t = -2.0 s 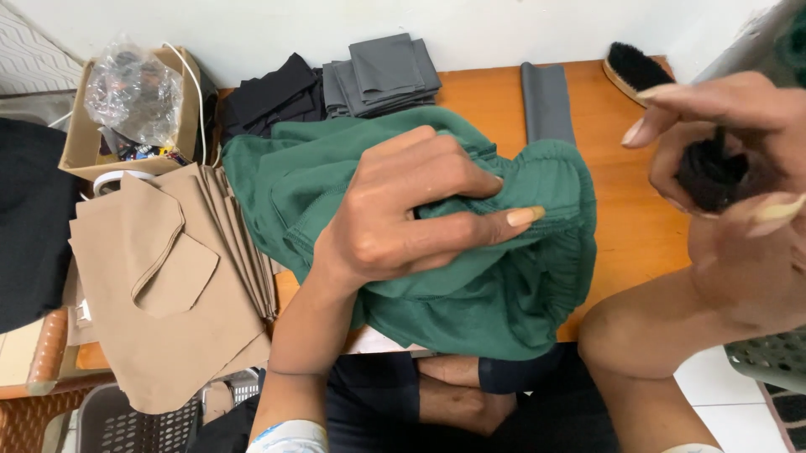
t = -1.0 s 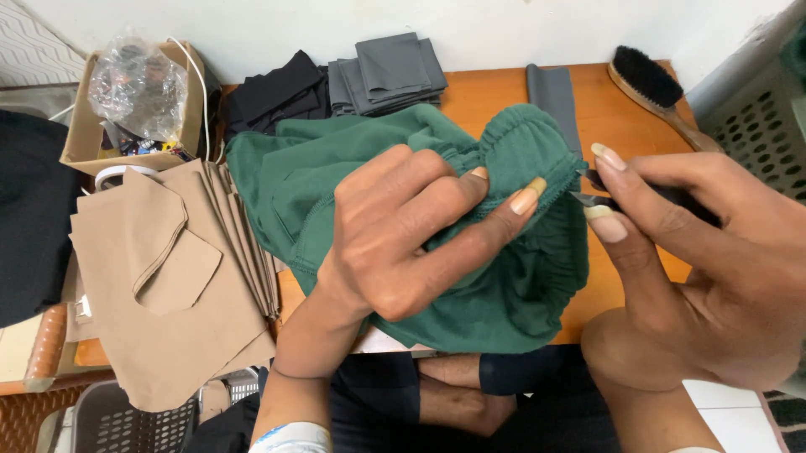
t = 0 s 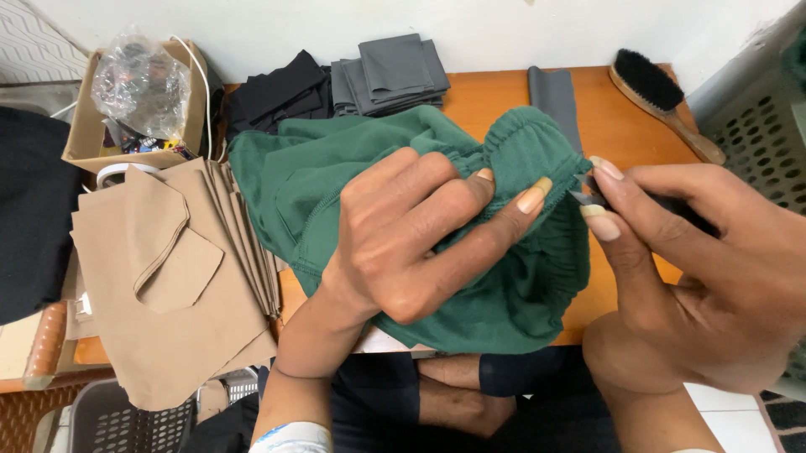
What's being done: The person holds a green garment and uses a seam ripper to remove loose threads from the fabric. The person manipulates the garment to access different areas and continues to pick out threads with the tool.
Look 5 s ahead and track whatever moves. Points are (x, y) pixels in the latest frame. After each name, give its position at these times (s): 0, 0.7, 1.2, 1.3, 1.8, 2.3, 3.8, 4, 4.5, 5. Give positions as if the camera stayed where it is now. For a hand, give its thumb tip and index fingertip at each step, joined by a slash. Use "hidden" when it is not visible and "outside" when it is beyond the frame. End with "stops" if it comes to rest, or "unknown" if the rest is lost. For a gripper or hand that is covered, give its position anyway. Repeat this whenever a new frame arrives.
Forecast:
green garment with elastic waistband: (423, 232) (419, 232) (418, 232) (418, 232) (420, 231) (420, 233) (417, 235) (419, 234) (421, 234) (439, 247)
black thread snips: (652, 206) (642, 202) (641, 205) (641, 205) (640, 206) (642, 209) (623, 215) (625, 214) (693, 214) (685, 209)
left hand: (523, 203)/(526, 194) (517, 203)/(525, 189) (514, 197)/(525, 191) (517, 195)/(522, 193) (514, 203)/(523, 191) (516, 198)/(522, 190) (515, 194)/(521, 186) (517, 195)/(522, 189) (518, 186)/(517, 188) (517, 165)/(507, 149)
right hand: (597, 199)/(603, 181) (596, 165)/(594, 165) (591, 175)/(594, 171) (593, 180)/(594, 172) (594, 181)/(588, 174) (597, 190)/(590, 178) (586, 175)/(590, 179) (585, 171)/(590, 186) (674, 196)/(672, 153) (598, 184)/(626, 178)

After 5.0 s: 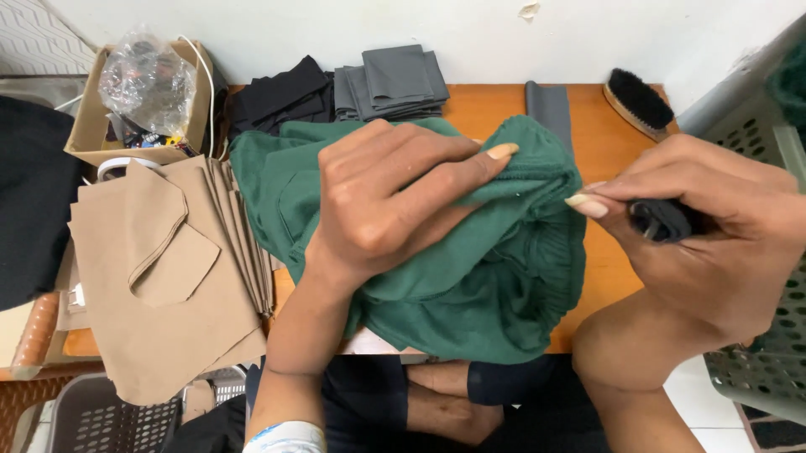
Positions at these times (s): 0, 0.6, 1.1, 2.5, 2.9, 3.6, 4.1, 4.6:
green garment with elastic waistband: (428, 245) (425, 244) (430, 227) hidden (451, 243) (441, 271) (438, 315) (416, 287)
black thread snips: (660, 220) (707, 215) (652, 204) hidden (710, 196) (720, 228) (764, 256) (696, 213)
left hand: (503, 171)/(494, 156) (473, 126)/(442, 98) (452, 98)/(423, 75) (313, 306)/(287, 288) (316, 304)/(285, 287) (326, 318)/(304, 303) (504, 350)/(533, 259) (461, 207)/(460, 223)
right hand: (581, 194)/(606, 189) (595, 187)/(625, 124) (568, 184)/(581, 158) unknown

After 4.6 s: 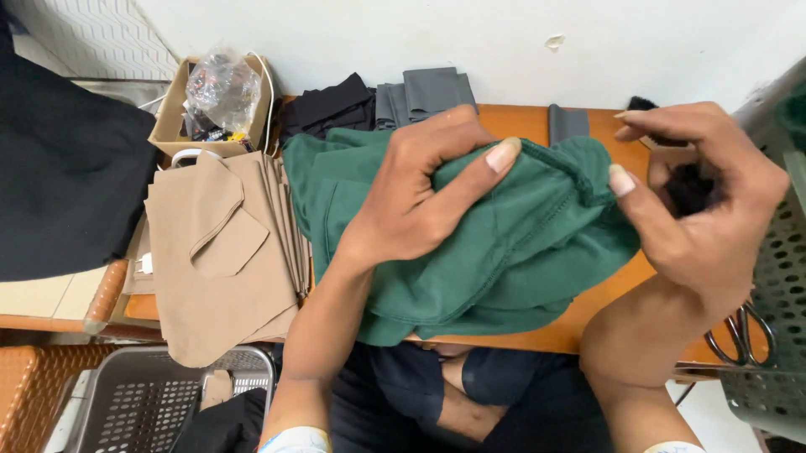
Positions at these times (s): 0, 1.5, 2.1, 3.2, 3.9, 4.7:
black thread snips: (689, 189) (686, 230) (685, 204) (670, 267) (660, 252) (692, 252)
left hand: (507, 158)/(502, 181) (513, 243)/(518, 207) (514, 192)/(511, 186) (518, 211)/(552, 151) (517, 213)/(553, 161) (518, 206)/(552, 168)
right hand: (618, 176)/(632, 124) (605, 198)/(595, 193) (619, 184)/(605, 191) (642, 312)/(593, 207) (589, 217)/(576, 207) (620, 224)/(620, 223)

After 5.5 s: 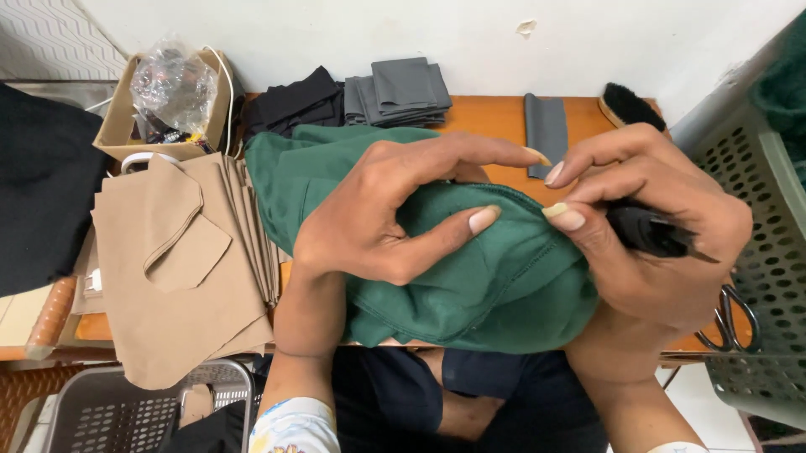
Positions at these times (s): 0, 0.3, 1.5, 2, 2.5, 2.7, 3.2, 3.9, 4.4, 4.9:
green garment with elastic waistband: (428, 243) (422, 240) (425, 224) (422, 227) (425, 227) (427, 225) (418, 227) (416, 223) (411, 223) (409, 224)
black thread snips: (655, 233) (651, 226) (658, 224) (648, 243) (627, 202) (624, 201) (596, 205) (634, 202) (596, 221) (584, 230)
left hand: (493, 212)/(527, 158) (481, 215)/(512, 174) (502, 171)/(497, 180) (503, 184)/(511, 193) (518, 236)/(521, 175) (512, 224)/(514, 199) (490, 225)/(498, 202) (514, 218)/(511, 213) stops
right hand: (558, 209)/(559, 207) (578, 229)/(581, 249) (528, 223)/(561, 177) (536, 230)/(542, 202) (535, 204)/(536, 210) (544, 214)/(546, 231) (532, 210)/(557, 234) (636, 217)/(566, 176) (564, 245)/(540, 203) (554, 247)/(539, 214)

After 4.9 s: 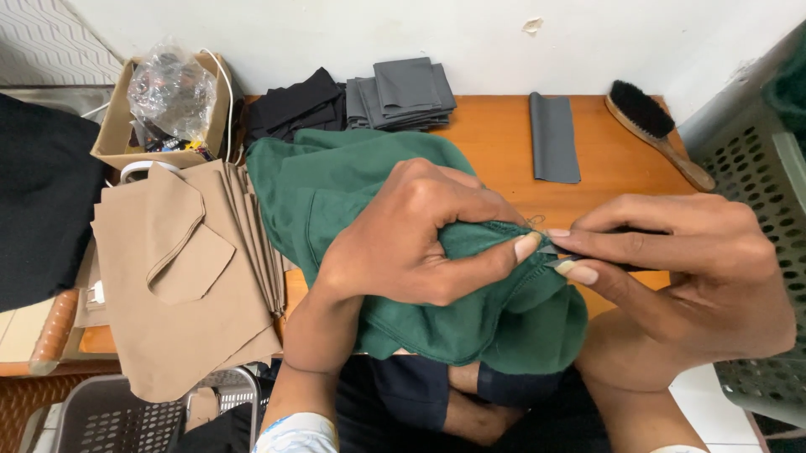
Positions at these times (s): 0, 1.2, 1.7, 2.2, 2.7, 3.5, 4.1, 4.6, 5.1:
black thread snips: (604, 252) (606, 256) (618, 253) (607, 249) (601, 255) (621, 242) (673, 223) (641, 244) (632, 225)
left hand: (534, 243)/(535, 237) (535, 244)/(529, 241) (531, 236)/(528, 234) (537, 235)/(532, 233) (536, 231)/(527, 235) (524, 227)/(522, 232) (529, 226)/(522, 234) (526, 224)/(516, 234) (519, 210)/(513, 218)
right hand: (573, 269)/(556, 234) (566, 272)/(561, 256) (590, 262)/(575, 229) (570, 268)/(553, 234) (567, 278)/(555, 250) (548, 243)/(547, 231) (585, 204)/(593, 207) (570, 231)/(578, 227) (614, 241)/(578, 180)

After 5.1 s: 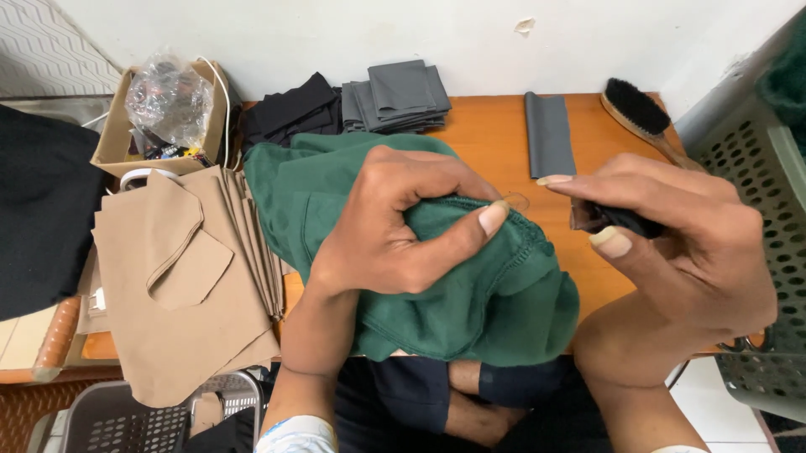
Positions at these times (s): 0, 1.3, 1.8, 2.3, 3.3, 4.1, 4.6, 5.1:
green garment with elastic waistband: (418, 248) (413, 250) (414, 250) (418, 250) (413, 254) (415, 253) (412, 263) (391, 305)
black thread snips: (617, 220) (597, 235) (598, 227) (615, 228) (751, 204) (623, 266) (610, 288) (587, 382)
left hand: (503, 207)/(499, 216) (502, 212)/(498, 216) (502, 210)/(497, 221) (514, 258)/(505, 224) (508, 251)/(498, 232) (508, 212)/(433, 247) (508, 206)/(463, 253) (531, 273)/(491, 302)
right hand: (599, 236)/(563, 177) (563, 244)/(541, 203) (517, 233)/(523, 203) (541, 203)/(551, 214) (702, 184)/(676, 204) (527, 264)/(524, 227) (536, 223)/(535, 229) (556, 318)/(553, 299)

